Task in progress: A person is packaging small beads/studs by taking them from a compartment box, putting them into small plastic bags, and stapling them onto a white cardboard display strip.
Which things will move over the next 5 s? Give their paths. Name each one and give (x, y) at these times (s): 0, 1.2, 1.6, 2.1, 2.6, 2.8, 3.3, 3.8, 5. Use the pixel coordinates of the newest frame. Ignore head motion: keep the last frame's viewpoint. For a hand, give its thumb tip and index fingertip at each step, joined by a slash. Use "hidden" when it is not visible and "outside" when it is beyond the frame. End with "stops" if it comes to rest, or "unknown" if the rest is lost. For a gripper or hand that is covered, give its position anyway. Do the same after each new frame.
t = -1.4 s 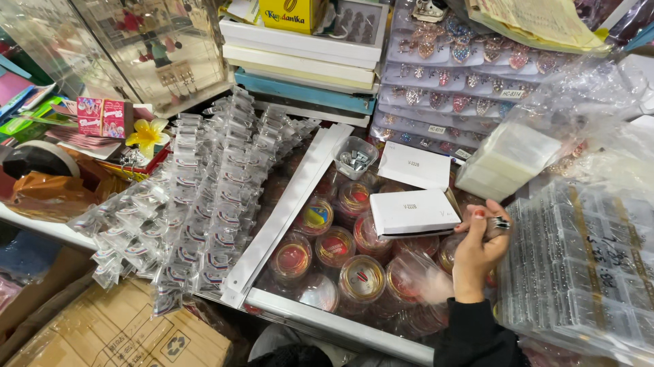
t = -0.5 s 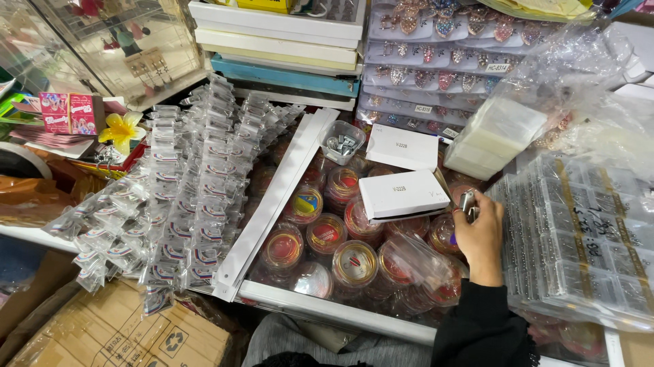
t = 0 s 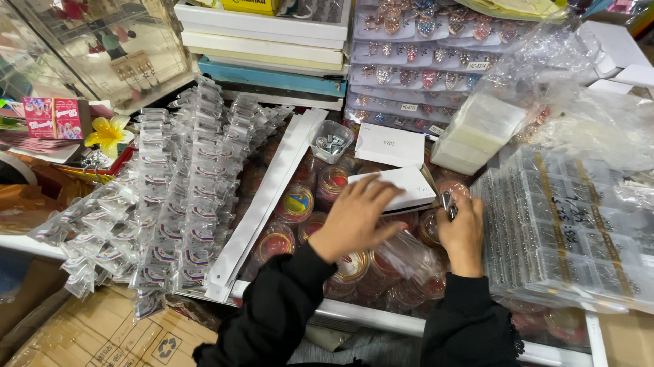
metal stapler with purple tip: (450, 206) (428, 180) stops
small white cardboard box marked V-2228: (399, 190) (382, 190) (387, 188) (378, 181) (397, 176) (401, 175) (393, 163) stops
small striped accessory on a card: hidden hidden hidden (386, 185) hidden hidden hidden (399, 191) (409, 183)
small clear plastic bag: hidden hidden hidden hidden hidden hidden (405, 242) (376, 185) (389, 193)
left hand: (402, 238)/(399, 198) (359, 166)/(357, 175) (361, 168)/(360, 176) (358, 161)/(347, 172) (363, 180)/(357, 147) (376, 191)/(375, 177) (399, 244)/(398, 243) (367, 177)/(380, 180) (384, 192)/(387, 191)
right hand: (441, 212)/(451, 197) (385, 198)/(393, 187) (382, 192)/(391, 182) (381, 196)/(388, 178) (417, 190)/(418, 184) (423, 184)/(420, 184) (428, 181)/(425, 183) (407, 203)/(409, 192) (415, 186)/(423, 180)

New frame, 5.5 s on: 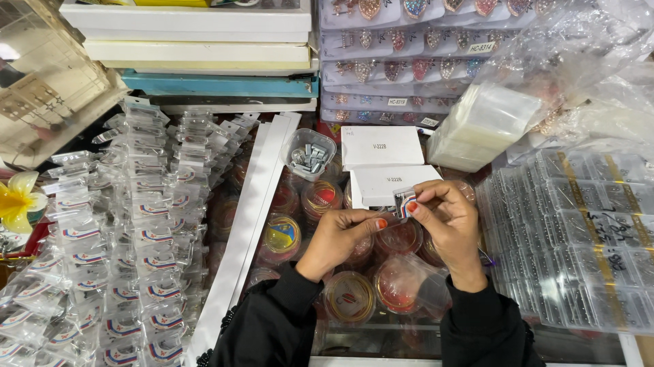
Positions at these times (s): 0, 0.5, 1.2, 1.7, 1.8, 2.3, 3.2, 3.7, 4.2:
small striped accessory on a card: (405, 203) (395, 215) (382, 214) (371, 226) (372, 218) (363, 220) (378, 222) (378, 229) (376, 227)
small clear plastic bag: (391, 220) (387, 218) (372, 225) (379, 220) (379, 216) (372, 219) (378, 217) (378, 224) (376, 222)
left hand: (387, 219)/(390, 214) (384, 215)/(389, 211) (377, 211)/(379, 206) (378, 216)/(378, 203) (377, 213)/(377, 201) (374, 220)/(375, 206) (370, 207)/(370, 206) (363, 208)/(383, 200) (361, 213)/(373, 201)
right hand: (412, 205)/(422, 202) (399, 217)/(400, 205) (393, 215)/(390, 206) (388, 228)/(380, 218) (392, 223)/(384, 213) (384, 240)/(371, 219) (392, 208)/(396, 203) (395, 211)/(386, 209) (390, 215)/(387, 203)

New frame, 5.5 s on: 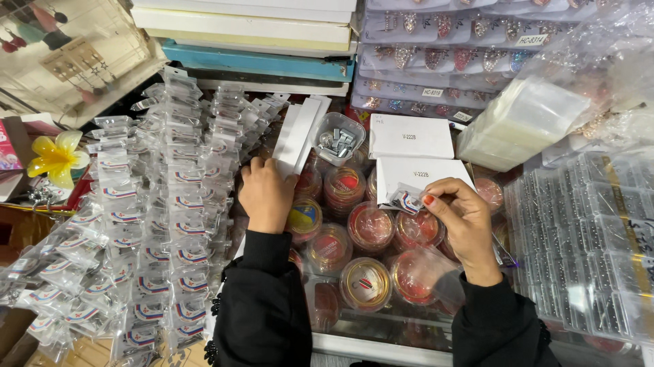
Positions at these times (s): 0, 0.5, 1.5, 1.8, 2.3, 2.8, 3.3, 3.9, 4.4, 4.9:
metal stapler with purple tip: (501, 251) (501, 251) (501, 251) (501, 251) (501, 251) (501, 251) (501, 251) (470, 236) (490, 240) (473, 205)
small striped accessory on a card: (408, 201) (426, 189) (385, 246) (384, 233) (390, 226) (394, 232) (399, 232) (402, 228) (417, 252) (403, 230)
small clear plastic bag: (408, 199) (427, 186) (385, 243) (384, 230) (390, 222) (394, 228) (399, 228) (402, 224) (418, 248) (403, 227)
long white cardboard display strip: (280, 178) (316, 142) (347, 112) (347, 109) (397, 106) (397, 109) (398, 110) (400, 105) (543, 140) (419, 104)
left hand: (293, 180)/(273, 167) (292, 158)/(299, 151) (345, 175)/(345, 142) (380, 194)/(364, 159) (386, 216)/(392, 201) (386, 220)/(392, 198) (389, 218)/(391, 209) (392, 210)/(388, 211) (409, 237)/(413, 234) (390, 215)/(394, 208)
right hand: (429, 196)/(431, 195) (450, 186)/(452, 185) (397, 234)/(397, 234) (396, 226)/(396, 221) (403, 216)/(404, 215) (405, 220)/(405, 219) (410, 219)/(410, 219) (469, 250)/(489, 225) (489, 251)/(503, 225) (480, 211)/(485, 183)

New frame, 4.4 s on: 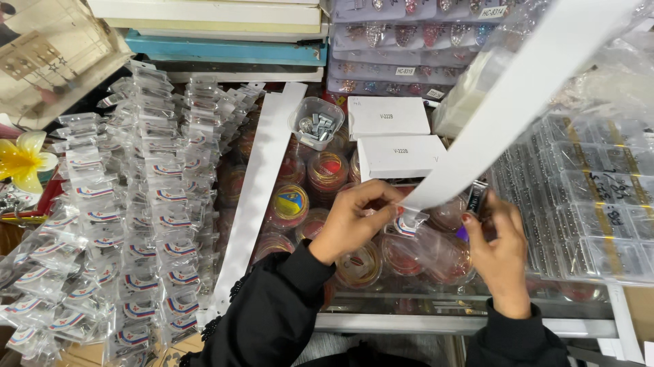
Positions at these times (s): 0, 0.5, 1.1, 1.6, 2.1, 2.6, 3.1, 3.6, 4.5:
metal stapler with purple tip: (474, 204) (459, 169) (450, 190) (434, 197) (436, 199) (468, 188) (464, 195) (466, 194) (468, 191)
small striped accessory on a card: (407, 224) (387, 205) (403, 207) (405, 208) (381, 209) (364, 209) (353, 225) (339, 229) (317, 225)
small clear plastic bag: (408, 220) (387, 203) (402, 205) (405, 207) (382, 206) (365, 206) (354, 224) (339, 227) (317, 224)
long white cardboard display strip: (516, 102) (396, 80) (425, 93) (436, 98) (448, 99) (412, 99) (394, 104) (369, 101) (377, 112)
left hand: (398, 210)/(402, 207) (377, 193)/(381, 186) (390, 203)/(392, 198) (395, 207)/(396, 202) (412, 227)/(398, 207) (373, 224)/(370, 192) (353, 214)/(364, 199) (337, 199)/(331, 193) (408, 257)/(408, 252)
right hand: (473, 219)/(483, 192) (463, 180)/(464, 153) (448, 199)/(450, 180) (426, 210)/(431, 197) (428, 208)/(433, 194) (460, 196)/(482, 175) (452, 199)/(469, 189) (443, 181)/(436, 161) (409, 171)/(417, 167)

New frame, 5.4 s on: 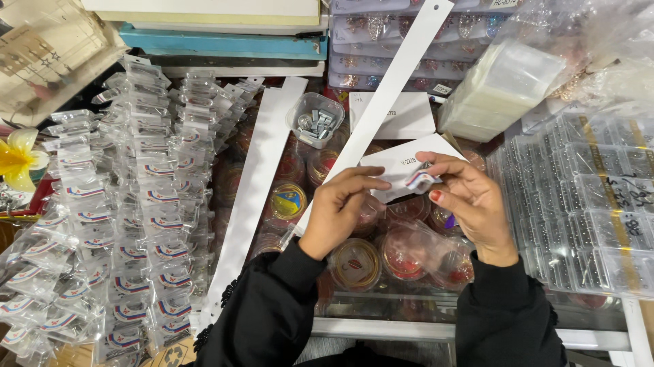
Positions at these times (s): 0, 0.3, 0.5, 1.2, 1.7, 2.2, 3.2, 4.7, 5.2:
small striped accessory on a card: (420, 180) (404, 189) (403, 192) (442, 172) (414, 189) (403, 194) (384, 203) (388, 201) (391, 211)
small clear plastic bag: (374, 202) (385, 209) (384, 213) (384, 195) (397, 202) (396, 197) (388, 196) (388, 197) (391, 205)
left hand: (361, 188)/(385, 174) (392, 194)/(395, 187) (394, 200)/(387, 196) (381, 188)/(391, 188) (391, 198)/(395, 193) (396, 201)/(396, 190) (387, 198)/(384, 183) (382, 186)/(385, 186) (376, 191)/(392, 182)
right hand: (431, 193)/(431, 173) (412, 191)/(417, 172) (408, 193)/(406, 175) (446, 177)/(451, 154) (417, 193)/(423, 169) (408, 197)/(410, 181) (398, 205)/(390, 197) (397, 190)/(394, 191) (412, 191)/(399, 187)

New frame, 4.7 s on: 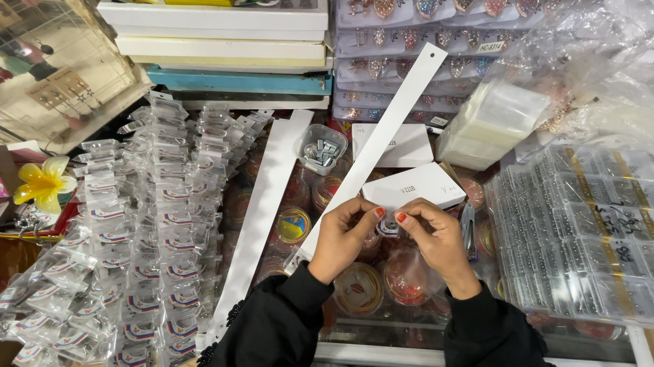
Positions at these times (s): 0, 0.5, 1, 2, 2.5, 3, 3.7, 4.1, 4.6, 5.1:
metal stapler with purple tip: (468, 229) (468, 229) (468, 229) (468, 229) (468, 229) (468, 229) (468, 229) (460, 224) (462, 210) (426, 223)
small striped accessory on a card: (293, 263) (293, 263) (293, 263) (322, 270) (339, 274) (376, 254) (376, 245) (373, 241) (383, 253) (381, 261)
small clear plastic bag: (294, 261) (294, 261) (294, 261) (322, 267) (340, 271) (376, 252) (376, 243) (373, 239) (383, 251) (381, 259)
long white cardboard display strip: (376, 146) (376, 146) (376, 146) (379, 147) (366, 130) (375, 128) (386, 126) (392, 123) (415, 126) (431, 131)
small striped accessory on a card: (388, 225) (392, 235) (387, 234) (400, 221) (413, 230) (381, 240) (381, 229) (379, 225) (393, 238) (392, 249)
small clear plastic bag: (388, 221) (392, 230) (387, 229) (398, 218) (412, 227) (381, 235) (381, 225) (379, 221) (393, 234) (393, 246)
left hand: (382, 212)/(386, 211) (377, 216)/(392, 207) (374, 218)/(390, 209) (328, 219)/(318, 207) (346, 216)/(342, 211) (374, 208)/(365, 203) (372, 214)/(369, 205) (370, 212)/(370, 206) (383, 227)/(384, 215) (388, 233)/(392, 223)
right hand: (397, 215)/(394, 216) (412, 216)/(399, 212) (403, 219)/(400, 214) (414, 212)/(413, 213) (429, 215)/(428, 215) (389, 225)/(391, 223) (394, 215)/(394, 209) (444, 231)/(469, 208) (454, 222)/(460, 203) (419, 238)/(424, 220)

